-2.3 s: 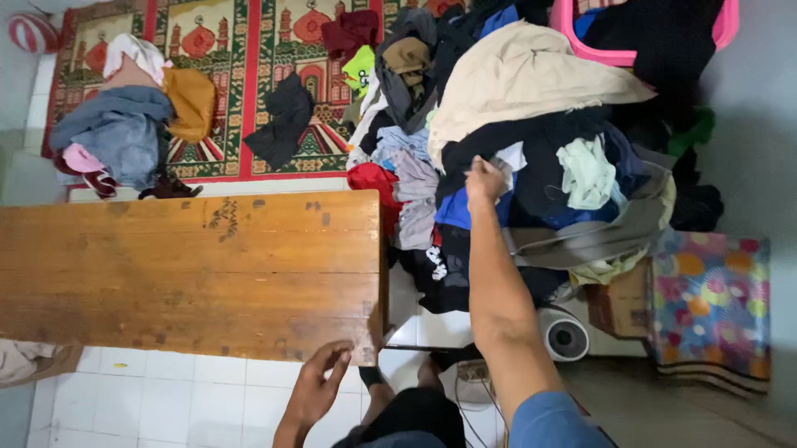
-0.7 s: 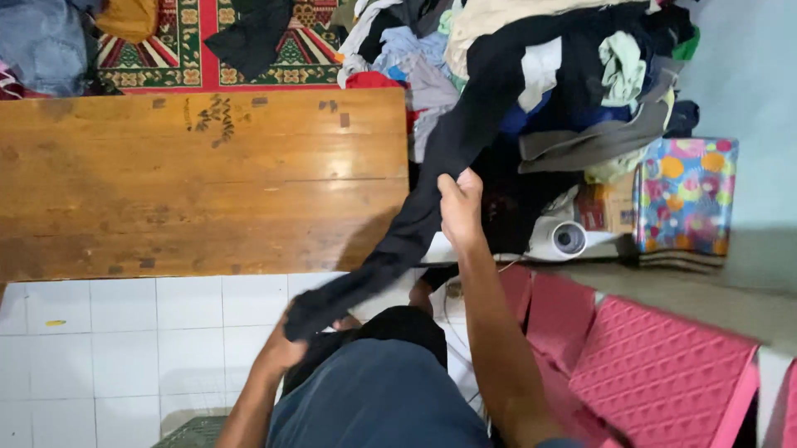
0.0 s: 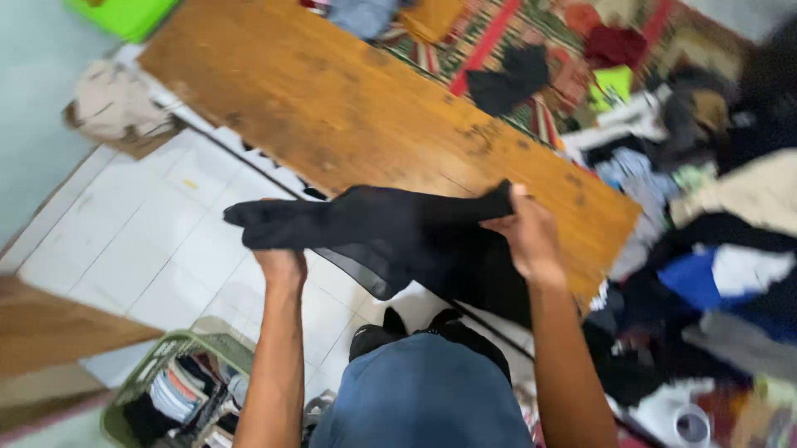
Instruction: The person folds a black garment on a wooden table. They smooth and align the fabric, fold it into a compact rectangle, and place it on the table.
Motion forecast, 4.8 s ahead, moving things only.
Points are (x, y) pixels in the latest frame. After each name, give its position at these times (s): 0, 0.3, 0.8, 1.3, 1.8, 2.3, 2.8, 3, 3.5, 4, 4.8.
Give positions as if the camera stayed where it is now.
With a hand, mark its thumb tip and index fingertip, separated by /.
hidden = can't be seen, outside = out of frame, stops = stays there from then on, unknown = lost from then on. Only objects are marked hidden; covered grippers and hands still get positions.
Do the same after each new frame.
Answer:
sheer black garment: (430, 236) (410, 234) (456, 258) (475, 259) (396, 186) (447, 177) (457, 165) (400, 140) (373, 93) (349, 8) (339, 64)
left hand: (341, 209)/(343, 211) (281, 191)/(294, 192) (412, 219)/(398, 186) (371, 200)/(356, 157) (270, 48)/(270, 44) (346, 90)/(348, 65) (345, 57)/(350, 51) outside outside outside outside
right hand: (515, 189)/(512, 210) (459, 165)/(471, 145) (432, 197)/(424, 191) (391, 179)/(382, 160) (464, 118)/(460, 116) (341, 76)/(354, 61) (402, 71)/(400, 75) (498, 111)/(492, 124) (757, 225)/(751, 194) (725, 164)/(750, 161) (618, 192)/(629, 193)

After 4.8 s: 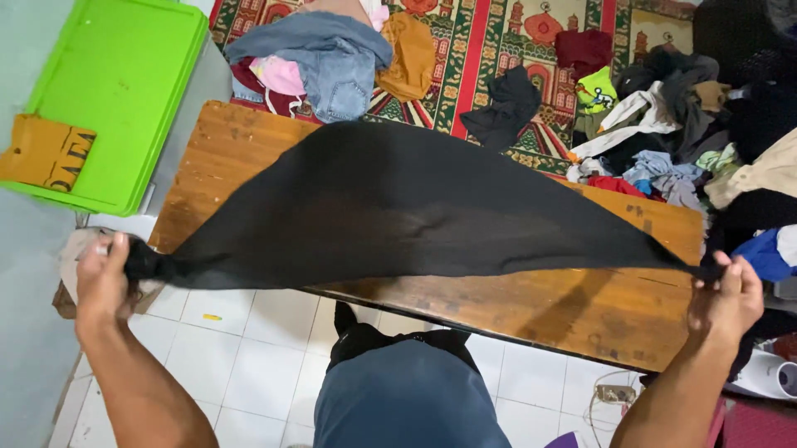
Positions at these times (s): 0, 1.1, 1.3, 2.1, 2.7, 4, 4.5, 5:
sheer black garment: (398, 205) (407, 145) (398, 151) (402, 174) (346, 108) (375, 186) (387, 187) (401, 185)
left hand: (118, 237)/(124, 245) (54, 192)/(36, 175) (71, 201)/(52, 182) (186, 198)/(186, 179) (304, 257)/(295, 251) (439, 281)/(434, 274) (449, 289)/(463, 282) (488, 293)/(490, 284)
right hand: (741, 267)/(742, 259) outside (755, 192)/(758, 180) (697, 197)/(687, 209) (566, 223)/(567, 233) (452, 277)/(451, 271) (450, 290)/(454, 276) (500, 289)/(491, 289)

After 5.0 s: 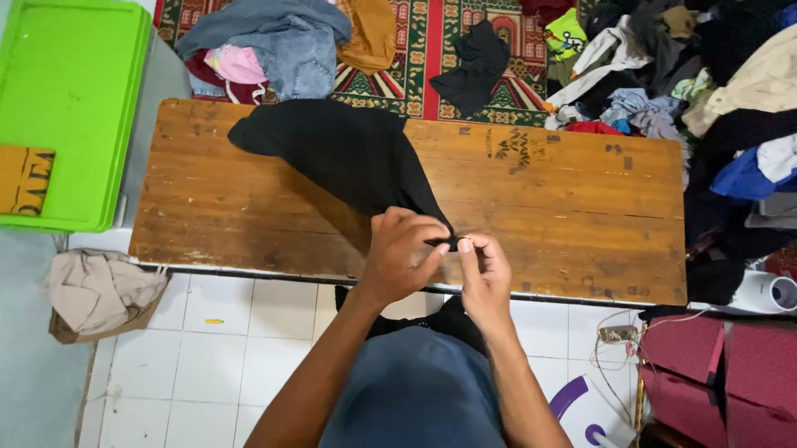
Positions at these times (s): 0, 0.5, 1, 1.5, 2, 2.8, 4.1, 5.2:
sheer black garment: (351, 152) (390, 157) (421, 163) (430, 213) (464, 189) (337, 193) (186, 97) (268, 126)
left hand: (449, 246)/(450, 238) (480, 251)/(489, 232) (478, 208)/(484, 181) (449, 133)/(449, 125) (341, 117)/(349, 103) (272, 306)/(259, 298) outside (170, 278)/(192, 264)
right hand: (465, 244)/(458, 245) (507, 259)/(502, 257) (533, 299)/(532, 299) (589, 362)/(581, 364) (685, 279)/(681, 278) (542, 192)/(539, 193) outside (504, 51)/(498, 60)

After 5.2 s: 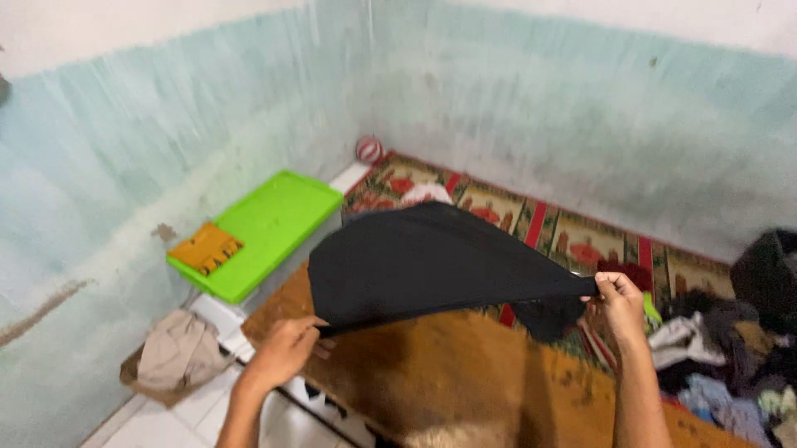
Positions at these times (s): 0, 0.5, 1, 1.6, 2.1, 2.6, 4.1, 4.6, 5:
sheer black garment: (417, 261) (428, 316) (441, 356) (448, 337) (438, 373) (449, 351) (471, 346) (460, 344) (467, 346)
left hand: (310, 333)/(324, 331) outside outside (395, 365)/(390, 377) outside (392, 352)/(370, 339) (417, 409)/(415, 404) (400, 365)/(415, 358) (440, 429)/(441, 422)
right hand: (602, 277)/(596, 282) (612, 368)/(608, 370) (589, 434)/(587, 438) (580, 416)/(578, 415) outside (502, 395)/(526, 389) (513, 383)/(508, 363) (472, 423)/(487, 407) (456, 417)/(452, 399)

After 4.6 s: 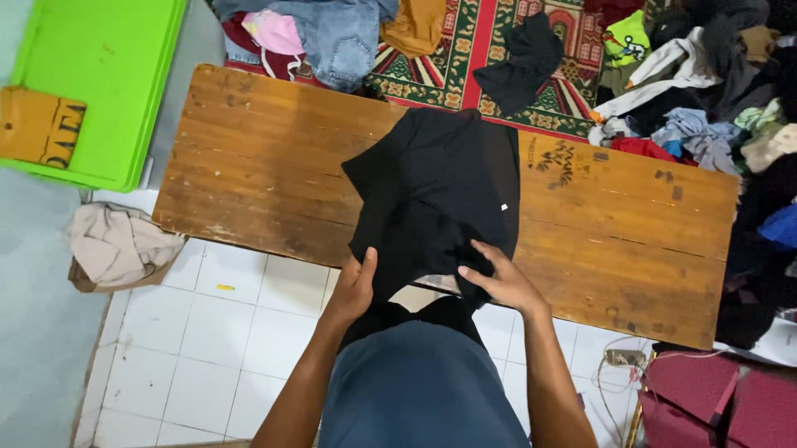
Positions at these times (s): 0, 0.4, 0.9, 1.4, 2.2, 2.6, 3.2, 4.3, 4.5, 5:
sheer black garment: (436, 193) (445, 192) (456, 197) (509, 228) (493, 171) (442, 178) (463, 203) (469, 196) stops
left hand: (366, 251)/(383, 231) (432, 298)/(431, 287) (473, 299)/(479, 293) (418, 267)/(428, 252) (473, 292)/(475, 283) (496, 282)/(488, 281) (430, 250)/(419, 235) (420, 236)/(412, 241) (411, 234)/(405, 240) (401, 236)/(392, 242)
right hand: (465, 273)/(478, 246) (447, 274)/(438, 253) (480, 281)/(491, 273) (685, 287)/(709, 298) (545, 295)/(555, 247) (472, 305)/(500, 259) (524, 320)/(533, 293) (526, 297)/(536, 282) (556, 289)/(546, 293) (542, 298)/(553, 297)

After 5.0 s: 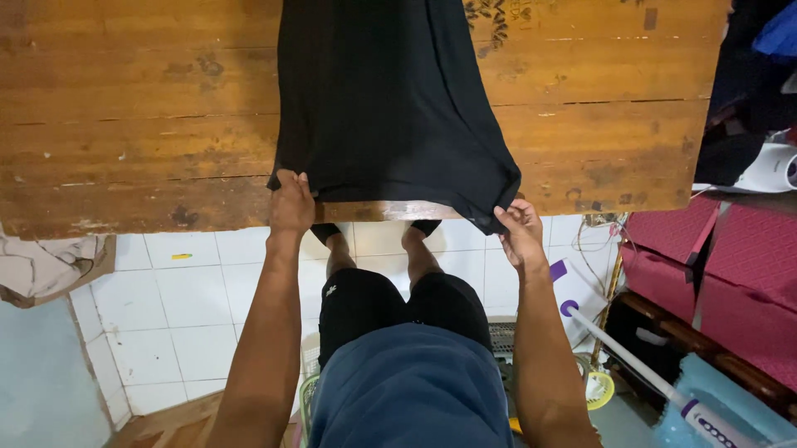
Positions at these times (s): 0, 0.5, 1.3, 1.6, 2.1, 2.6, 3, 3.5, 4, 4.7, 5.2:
sheer black garment: (380, 100) (387, 102) (383, 96) (381, 97) (384, 102) (378, 101) (380, 99) (380, 89) (376, 81) (366, 86) (368, 94)
left hand: (302, 176)/(296, 185) (302, 178)/(294, 186) (302, 181)/(296, 189) (300, 181)/(294, 190) (289, 180)/(287, 190) (291, 187)/(285, 196) (284, 191)/(279, 201) (278, 193)/(275, 203) (297, 187)/(284, 194) (277, 187)/(270, 190) (209, 201)/(214, 190)
right hand: (498, 207)/(511, 202) (485, 222)/(516, 184) (456, 198)/(509, 180) (482, 192)/(507, 184) (500, 215)/(517, 212) (533, 215)/(541, 207) (531, 214)/(526, 209) (525, 213)/(527, 209) (512, 213)/(515, 201) (554, 194)/(567, 185) (620, 187)/(634, 181)

